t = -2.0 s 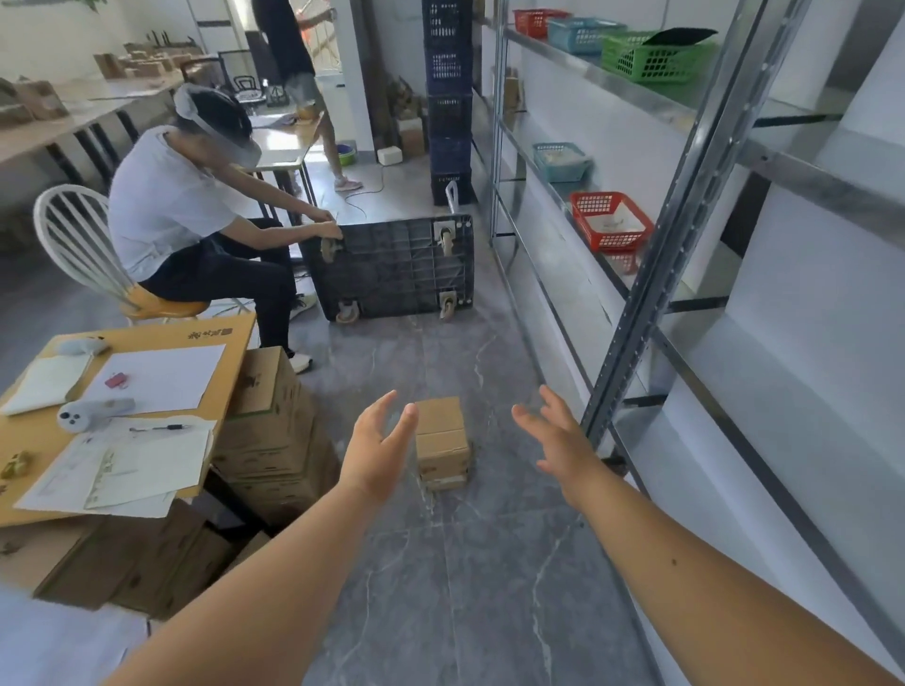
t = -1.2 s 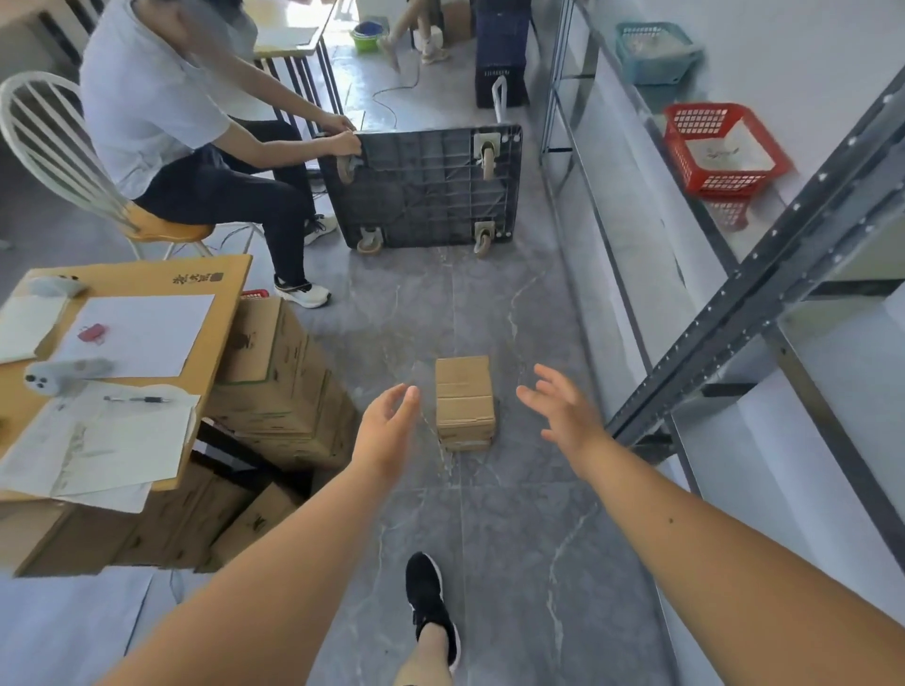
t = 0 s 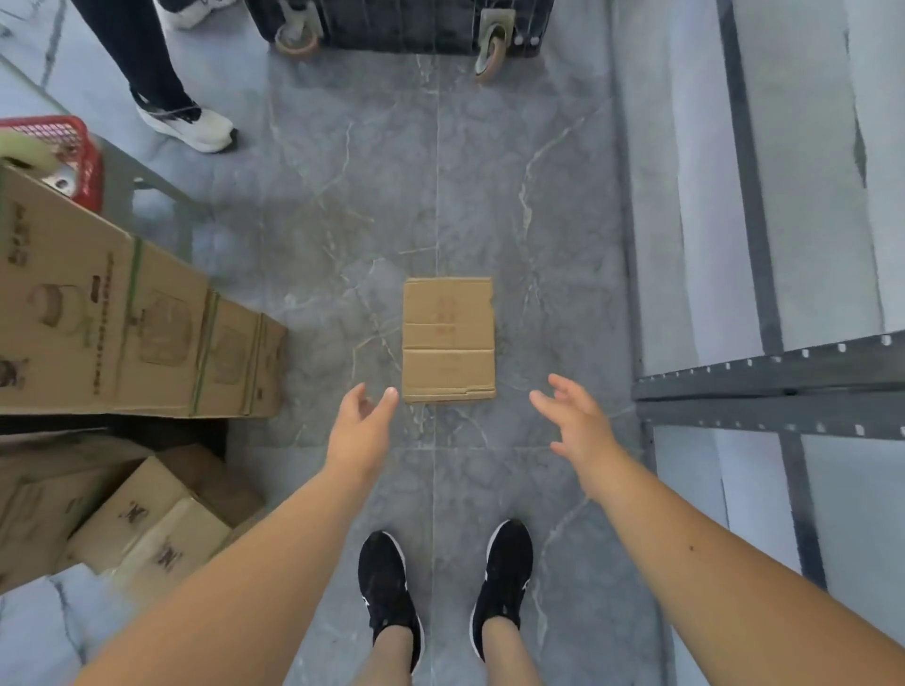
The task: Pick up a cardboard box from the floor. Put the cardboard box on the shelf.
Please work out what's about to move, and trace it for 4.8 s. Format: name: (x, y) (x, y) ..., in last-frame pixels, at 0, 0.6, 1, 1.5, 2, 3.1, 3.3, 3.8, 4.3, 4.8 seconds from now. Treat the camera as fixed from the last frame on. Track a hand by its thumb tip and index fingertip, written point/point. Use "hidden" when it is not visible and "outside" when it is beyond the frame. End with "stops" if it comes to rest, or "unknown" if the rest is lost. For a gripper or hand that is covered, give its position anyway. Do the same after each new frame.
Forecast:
brown cardboard box with red print, shipping label and handwritten note: (448, 338) (448, 338) (449, 335) (451, 338) (453, 323) (430, 61) outside hidden hidden hidden
left hand: (389, 386)/(363, 382) (400, 361)/(388, 365) (412, 336)/(404, 341) (415, 341)/(411, 349) (411, 324)/(410, 335) (302, 33)/(306, 62) outside unknown
right hand: (531, 390)/(547, 373) (480, 353)/(485, 347) (472, 344)/(481, 335) (472, 351)/(480, 338) (482, 334)/(490, 318) outside/(542, 28) unknown

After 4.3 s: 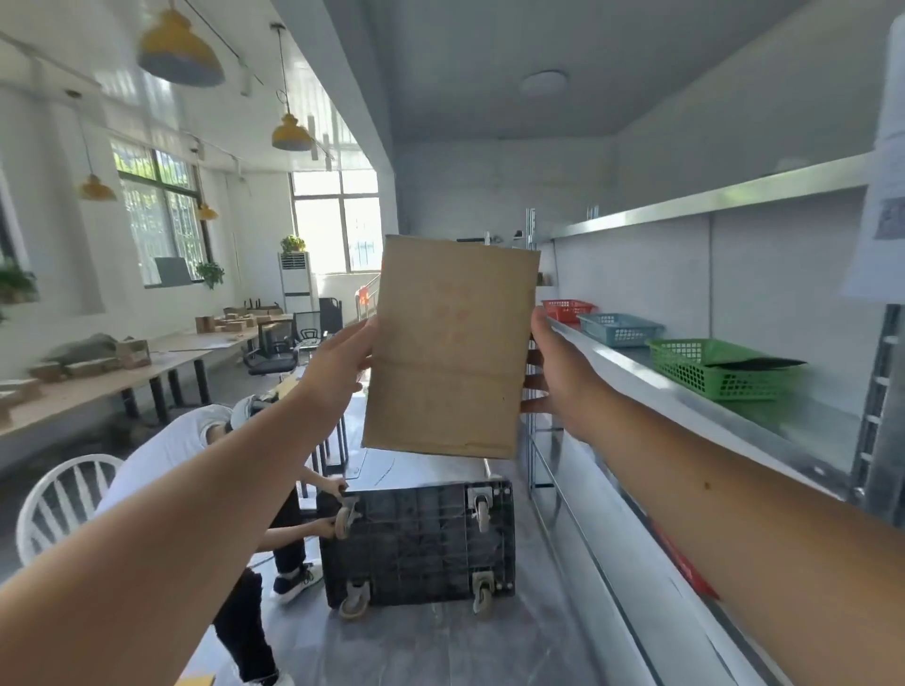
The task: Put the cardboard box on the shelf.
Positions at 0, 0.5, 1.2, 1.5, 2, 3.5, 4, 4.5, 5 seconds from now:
brown cardboard box with red print, shipping label and handwritten note: (451, 348) (456, 287) (457, 225) (458, 224) (478, 244) (454, 261) (447, 248) (439, 255) (433, 250)
left hand: (379, 316)/(397, 323) (347, 214)/(393, 255) (363, 193)/(378, 197) (377, 190)/(395, 212) (375, 231)/(399, 248) (357, 201)/(377, 242) (361, 155)/(364, 179) (379, 169)/(326, 148) (395, 190)/(338, 150)
right hand: (531, 306)/(505, 332) (574, 182)/(531, 258) (553, 126)/(530, 191) (568, 128)/(537, 192) (546, 165)/(526, 229) (510, 251)/(499, 244) (509, 239)/(498, 224) (504, 245)/(489, 222) (491, 189)/(477, 178)

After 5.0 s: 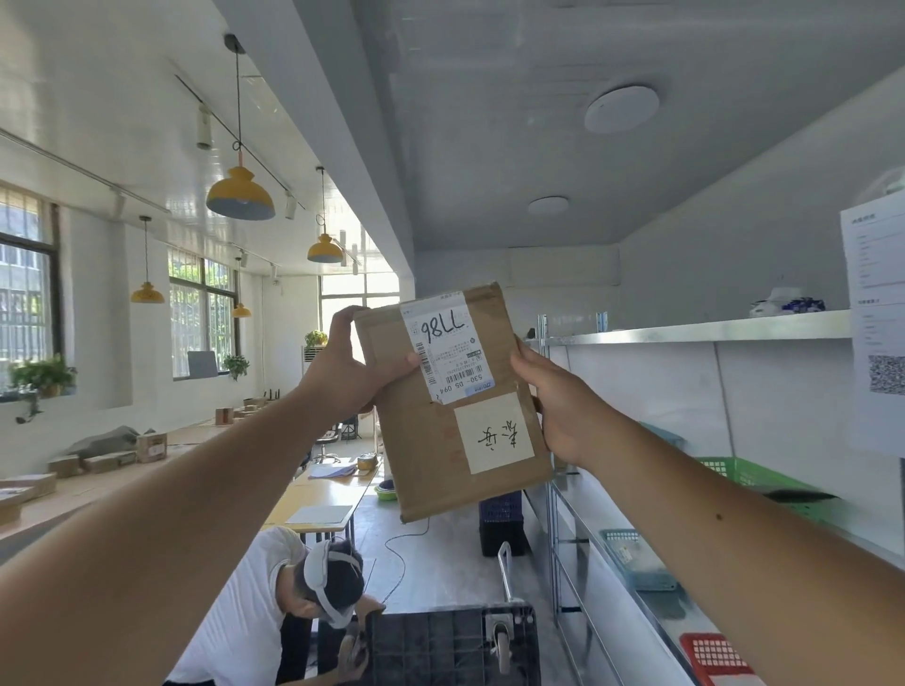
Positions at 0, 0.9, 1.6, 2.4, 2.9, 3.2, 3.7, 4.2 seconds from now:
brown cardboard box with red print, shipping label and handwritten note: (452, 400) (428, 384) (439, 379) (449, 392) (433, 408) (440, 401) (456, 377) (434, 403)
left hand: (421, 358)/(373, 318) (372, 346)/(321, 339) (324, 371)/(326, 388) (355, 440)/(322, 372) (303, 367)/(354, 398) (342, 402)/(357, 412) (374, 401)/(390, 418) (361, 379)/(389, 382)
right hand: (504, 352)/(492, 339) (498, 362)/(499, 381) (541, 367)/(500, 384) (503, 398)/(507, 384) (487, 406)/(494, 380) (488, 395)/(517, 369) (470, 386)/(477, 369) (509, 369)/(467, 383)

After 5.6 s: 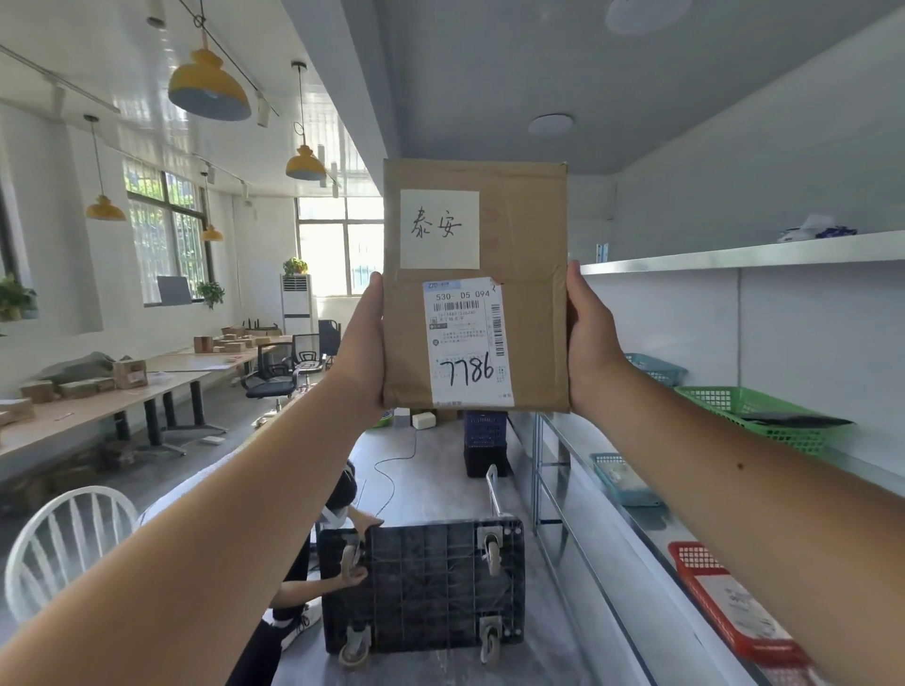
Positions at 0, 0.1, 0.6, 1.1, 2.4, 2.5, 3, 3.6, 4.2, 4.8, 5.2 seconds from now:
brown cardboard box with red print, shipping label and handwritten note: (475, 286) (469, 293) (476, 330) (556, 361) outside hidden hidden hidden hidden hidden hidden
left hand: (371, 279)/(440, 288) (366, 283)/(434, 292) (384, 317)/(441, 327) (449, 347)/(507, 356) outside outside unknown
right hand: (567, 263)/(512, 282) (560, 268)/(506, 290) (566, 308)/(519, 331) (669, 334)/(607, 361) unknown

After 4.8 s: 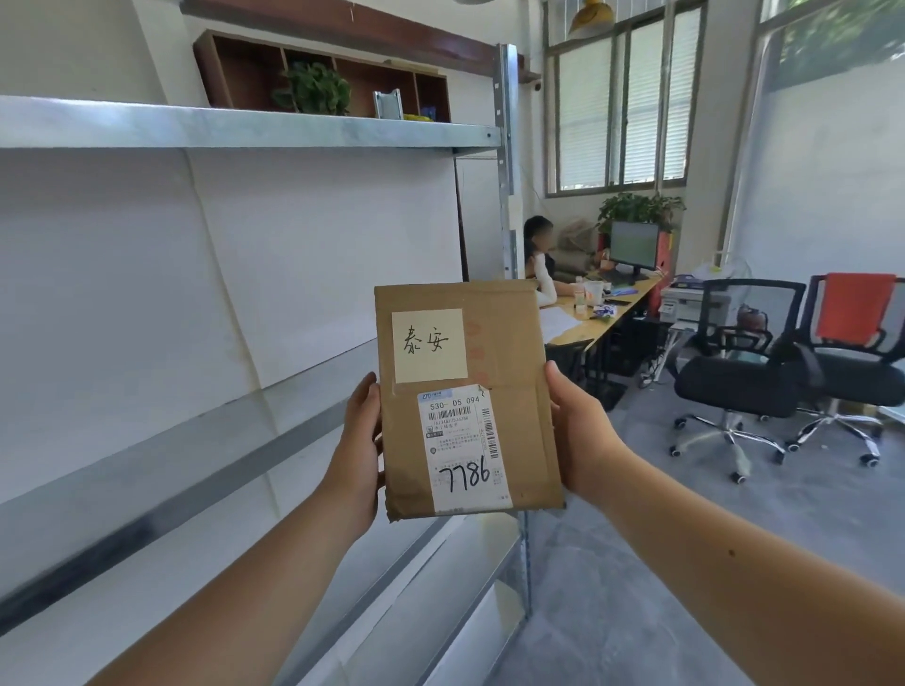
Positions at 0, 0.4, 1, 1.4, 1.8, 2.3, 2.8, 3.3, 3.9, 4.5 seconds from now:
brown cardboard box with red print, shipping label and handwritten note: (468, 399) (487, 399) (517, 412) (524, 431) (488, 455) (469, 473) (459, 470) (442, 456) (433, 449) (439, 453)
left hand: (379, 374)/(398, 376) (411, 380)/(441, 391) (455, 382)/(480, 405) (478, 394)/(497, 417) (447, 434)/(459, 436) (433, 439)/(432, 432) (441, 437)/(417, 430) (446, 444)/(423, 430) (443, 434)/(412, 425) (449, 435)/(419, 423)
right hand: (539, 361)/(504, 384) (550, 375)/(520, 397) (575, 399)/(550, 412) (580, 422)/(558, 438) (531, 445)/(516, 462) (500, 454)/(495, 477) (485, 464)/(483, 479) (452, 464)/(465, 470) (442, 455)/(457, 464) (451, 450)/(476, 467)

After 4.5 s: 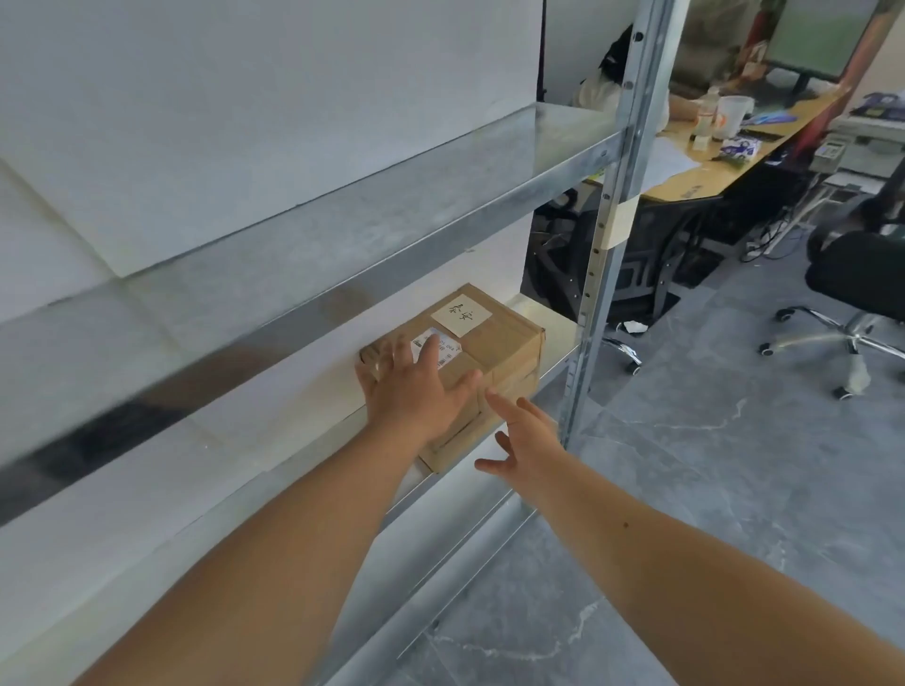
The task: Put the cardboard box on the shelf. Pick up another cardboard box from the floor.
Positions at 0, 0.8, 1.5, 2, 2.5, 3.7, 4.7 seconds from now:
left hand: (475, 368)/(431, 333) (235, 608)/(169, 592) unknown
right hand: (476, 391)/(514, 403) (277, 590)/(334, 532) unknown

